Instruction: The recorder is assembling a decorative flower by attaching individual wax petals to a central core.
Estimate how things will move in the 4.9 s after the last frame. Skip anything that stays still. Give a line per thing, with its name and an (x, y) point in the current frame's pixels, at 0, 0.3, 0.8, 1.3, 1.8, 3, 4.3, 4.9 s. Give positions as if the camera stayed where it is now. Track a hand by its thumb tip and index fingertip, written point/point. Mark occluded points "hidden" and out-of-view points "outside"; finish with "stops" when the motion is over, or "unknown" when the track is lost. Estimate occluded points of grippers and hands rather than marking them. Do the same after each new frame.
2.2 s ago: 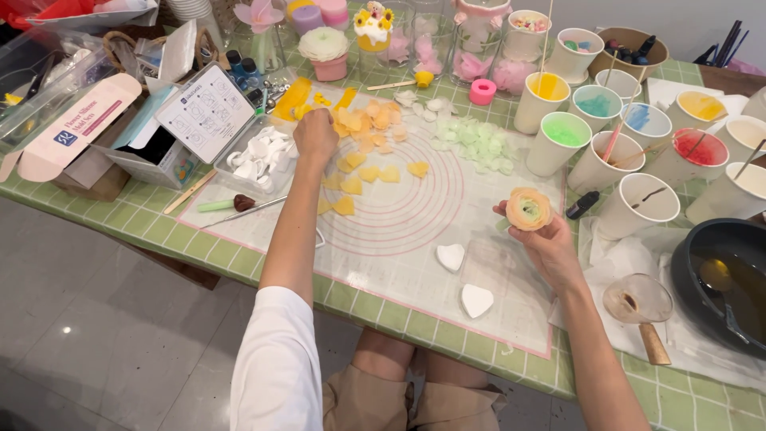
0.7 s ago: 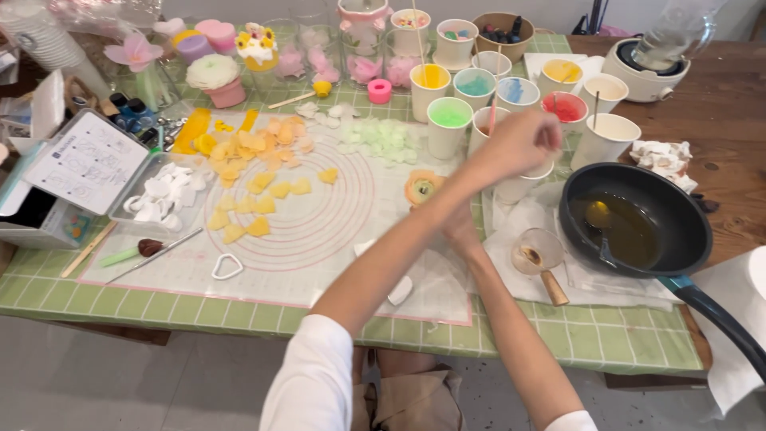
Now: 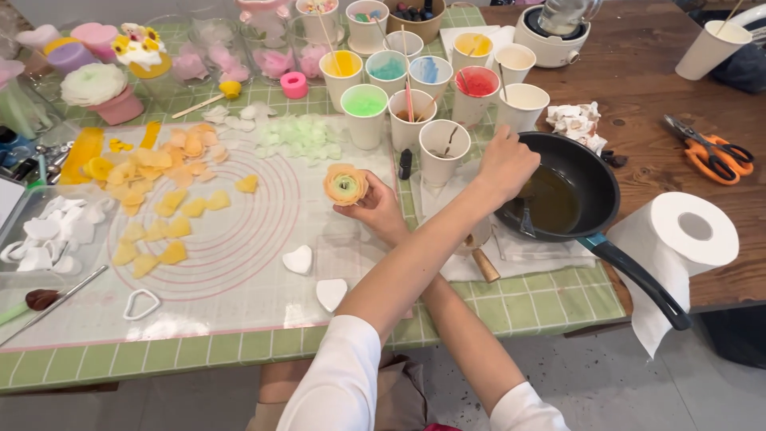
peach wax flower with green center: (345, 184) (345, 183) (357, 186) (358, 194) (354, 195) (351, 194) (370, 174) (360, 165)
thin pale orange wax petal: (431, 118) (413, 111) (381, 98) (336, 168) (339, 176) (340, 177) hidden hidden
left hand: (514, 169)/(517, 174) (509, 168)/(514, 172) (374, 93)/(372, 87) (329, 159)/(330, 152) (334, 173)/(336, 166) (333, 178)/(337, 170) (378, 201)/(356, 131) (377, 186)/(364, 136)
right hand: (338, 209)/(342, 176) (338, 208)/(341, 176) (349, 209)/(360, 177) (341, 215)/(361, 166) (339, 215)/(348, 170) (338, 217)/(346, 183) (366, 186)/(377, 160) (371, 185)/(380, 156)

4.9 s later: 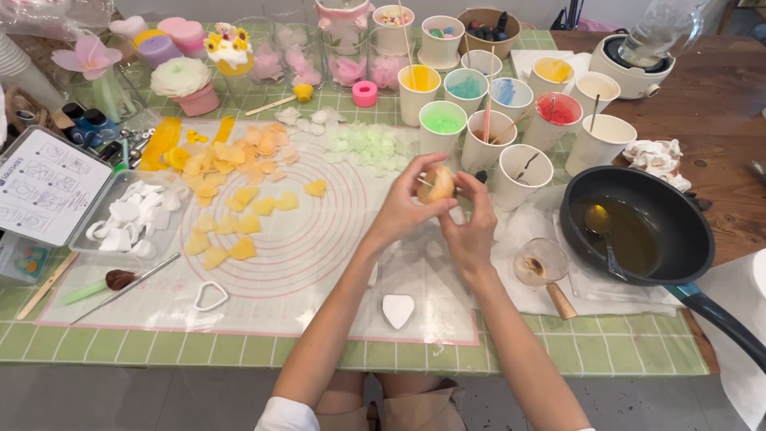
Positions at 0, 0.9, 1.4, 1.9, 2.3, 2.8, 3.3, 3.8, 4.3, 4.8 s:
peach wax flower with green center: (437, 184) (415, 183) (416, 182) (417, 182) (419, 183) (417, 182) (415, 181) (443, 195) (437, 204) (443, 207)
left hand: (453, 207)/(445, 156) (425, 205)/(423, 155) (427, 205)/(423, 153) (428, 206)/(424, 156) (430, 207)/(425, 156) (428, 205)/(423, 157) (430, 205)/(423, 155) (458, 217)/(437, 158) (422, 186)/(428, 178) (430, 196)/(435, 183)
right hand: (443, 205)/(459, 178) (427, 203)/(437, 173) (430, 203)/(440, 175) (429, 202)/(436, 177) (429, 202)/(434, 179) (430, 203)/(444, 177) (429, 202)/(439, 182) (440, 208)/(446, 179) (424, 219)/(428, 183) (415, 220)/(432, 189)

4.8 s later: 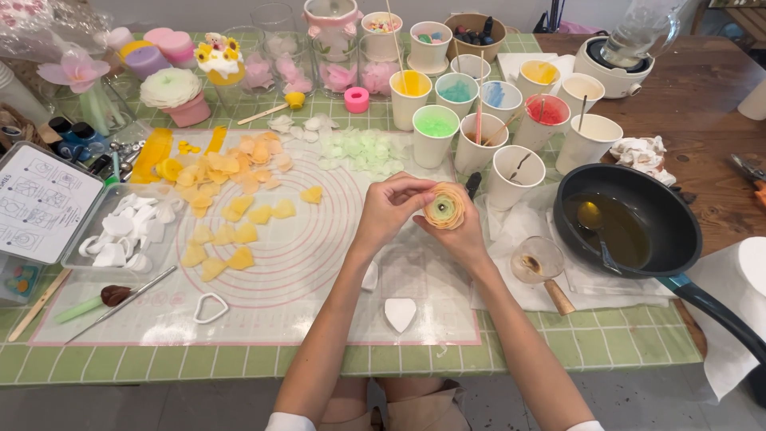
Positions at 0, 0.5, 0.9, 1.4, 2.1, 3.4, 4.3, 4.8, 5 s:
peach wax flower with green center: (444, 206) (442, 206) (428, 194) (443, 199) (467, 213) (514, 243) (507, 233) (448, 198) (419, 180)
left hand: (431, 196)/(436, 183) (428, 196)/(433, 184) (413, 182)/(418, 175) (415, 180)/(420, 174) (442, 181)/(449, 166) (482, 207)/(490, 197) (480, 207)/(461, 213) (420, 172)/(425, 170) (392, 166)/(397, 160)
right hand: (416, 219)/(432, 189) (414, 224)/(428, 189) (440, 225)/(425, 177) (478, 179)/(436, 173) (507, 178)/(446, 175) (564, 218)/(502, 203) (561, 212)/(498, 202) (486, 176)/(443, 170) (449, 167)/(417, 160)

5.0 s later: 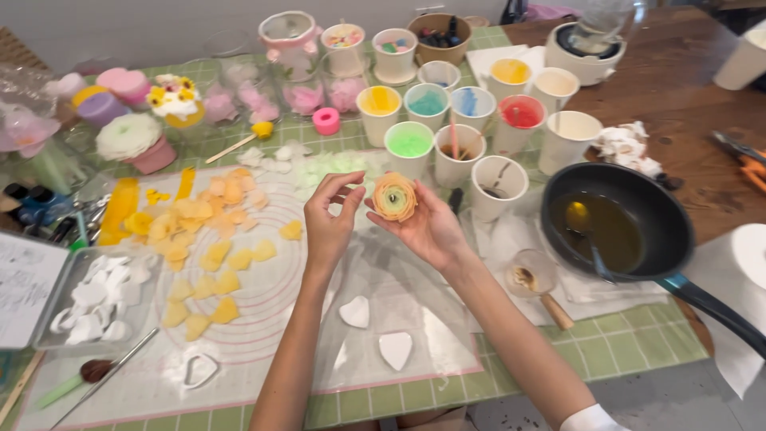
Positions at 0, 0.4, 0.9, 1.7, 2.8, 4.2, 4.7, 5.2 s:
peach wax flower with green center: (394, 198) (418, 199) (406, 217) (405, 232) (413, 208) (404, 216) stops
left hand: (361, 190)/(366, 181) (364, 211)/(370, 207) (376, 206)/(385, 192) (380, 209)/(380, 196) (373, 199)/(379, 188) (174, 247)/(159, 243) (167, 243)/(162, 240) (180, 230)/(187, 216)
right hand: (423, 181)/(389, 177) (437, 177)/(407, 168) (431, 186)/(393, 191) (423, 186)/(381, 203) (442, 178)/(398, 186) (432, 189)/(389, 201) stops

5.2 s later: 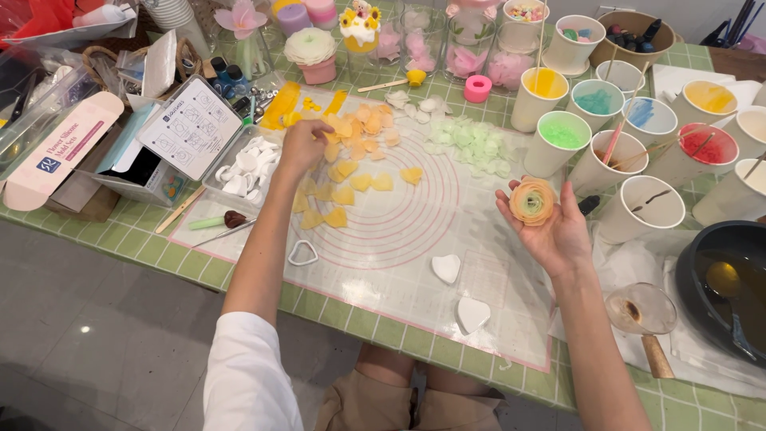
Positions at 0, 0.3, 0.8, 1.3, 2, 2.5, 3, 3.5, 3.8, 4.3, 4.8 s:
peach wax flower with green center: (533, 202) (532, 203) (532, 205) (534, 204) (535, 204) (539, 209) (551, 198) (548, 201) (553, 200) (545, 209) (542, 204)
thin pale orange wax petal: hidden hidden hidden (314, 139) hidden hidden hidden hidden outside (536, 168) (532, 181)
left hand: (322, 140)/(331, 130) (294, 128)/(302, 123) (319, 147)/(310, 140) (314, 142)/(316, 134) (524, 135)/(568, 124) outside (762, 277)/outside (758, 286)/outside (765, 237)/outside (534, 159)/(536, 151) (533, 172)/(535, 166)
right hand: (572, 183)/(524, 180) (570, 183)/(522, 180) (570, 186)/(524, 182) (574, 187)/(526, 182) (577, 186)/(528, 180) (580, 191)/(533, 187) (593, 186)/(542, 178) (585, 188)/(541, 177) (582, 191)/(543, 179) (571, 197)/(540, 183) (581, 189)/(536, 179)

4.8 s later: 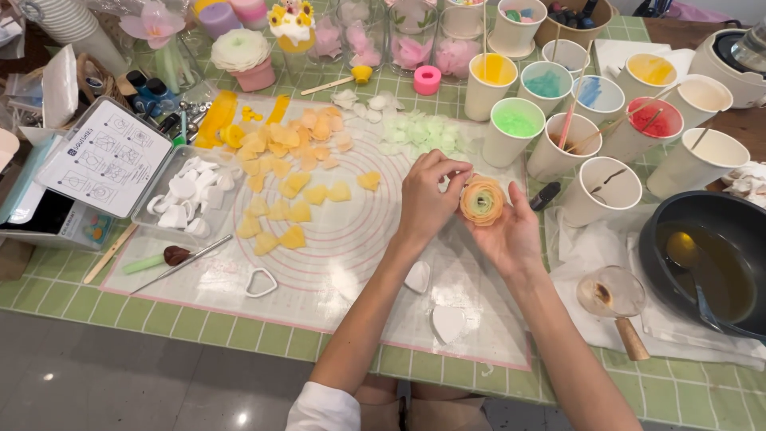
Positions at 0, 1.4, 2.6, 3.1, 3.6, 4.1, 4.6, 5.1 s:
peach wax flower with green center: (481, 201) (461, 203) (472, 210) (491, 196) (481, 188) (493, 206) (483, 215) (479, 216)
thin pale orange wax petal: (467, 181) (447, 185) hidden hidden hidden hidden hidden hidden
left hand: (466, 172)/(468, 166) (450, 192)/(460, 173) (463, 199)/(475, 180) (490, 235)/(498, 152) (485, 221)/(484, 142) (487, 240)/(501, 163) (475, 193)/(482, 188) (472, 195)/(478, 189)
right hand: (515, 182)/(473, 176) (510, 178)/(457, 182) (492, 191)/(479, 173) (508, 187)/(501, 166) (534, 175)/(512, 178) (505, 189)/(476, 184) (497, 194)/(471, 190) (498, 199)/(471, 192)

